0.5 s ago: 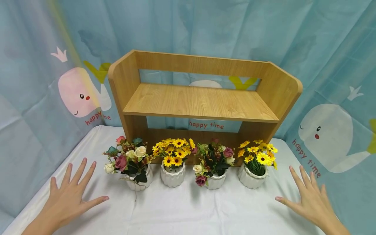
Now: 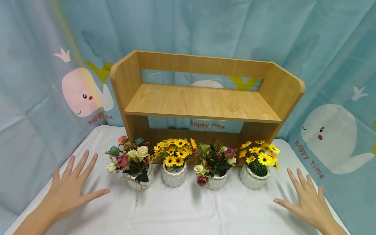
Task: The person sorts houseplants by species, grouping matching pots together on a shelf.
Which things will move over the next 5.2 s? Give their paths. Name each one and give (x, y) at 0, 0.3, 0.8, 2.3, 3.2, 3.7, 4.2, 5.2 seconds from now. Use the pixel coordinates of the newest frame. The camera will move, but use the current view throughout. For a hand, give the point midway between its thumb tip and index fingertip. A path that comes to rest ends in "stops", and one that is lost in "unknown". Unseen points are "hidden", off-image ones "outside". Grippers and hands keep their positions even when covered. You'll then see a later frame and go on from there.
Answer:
yellow flowers in white pot with twine: (257, 167) (257, 167) (257, 167) (257, 167) (257, 167) (257, 167) (258, 169) (271, 158)
left hand: (97, 173) (101, 164) (109, 142) (124, 112) (121, 110) stops
right hand: (280, 183) (278, 183) (272, 182) (258, 178) (257, 175) (255, 177) (257, 179) (272, 171)

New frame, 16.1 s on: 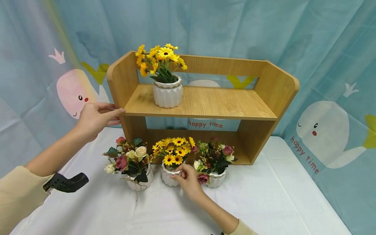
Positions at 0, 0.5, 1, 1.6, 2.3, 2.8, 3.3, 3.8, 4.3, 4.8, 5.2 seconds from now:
yellow flowers in white ribbed pot: (172, 161) (170, 161) (172, 158) (178, 154) (186, 150) (195, 140) (206, 123) (217, 107) (228, 88) (233, 77) (234, 72)
right hand: (168, 177) (168, 176) (171, 173) (178, 171) (189, 167) (199, 159) (209, 143) (220, 126) (229, 107) (234, 94) (235, 87)

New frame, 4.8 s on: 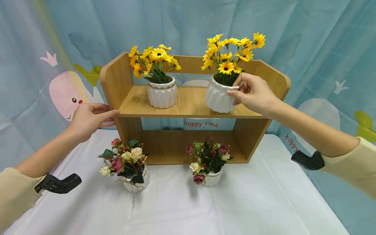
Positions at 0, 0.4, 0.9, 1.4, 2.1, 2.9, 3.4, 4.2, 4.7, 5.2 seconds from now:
right hand: (227, 93) (228, 86) (230, 86) (230, 89) (232, 86) (240, 93) (241, 106) (239, 129) (230, 147) (226, 159)

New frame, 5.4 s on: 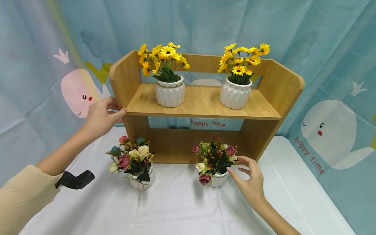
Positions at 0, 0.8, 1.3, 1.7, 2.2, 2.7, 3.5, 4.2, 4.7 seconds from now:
pink and cream roses in white pot: (216, 163) (216, 163) (216, 163) (215, 164) (213, 164) (208, 158) (192, 149) (181, 141) (175, 138)
right hand: (230, 165) (218, 178) (216, 179) (216, 180) (215, 178) (211, 171) (196, 160) (184, 152) (177, 148)

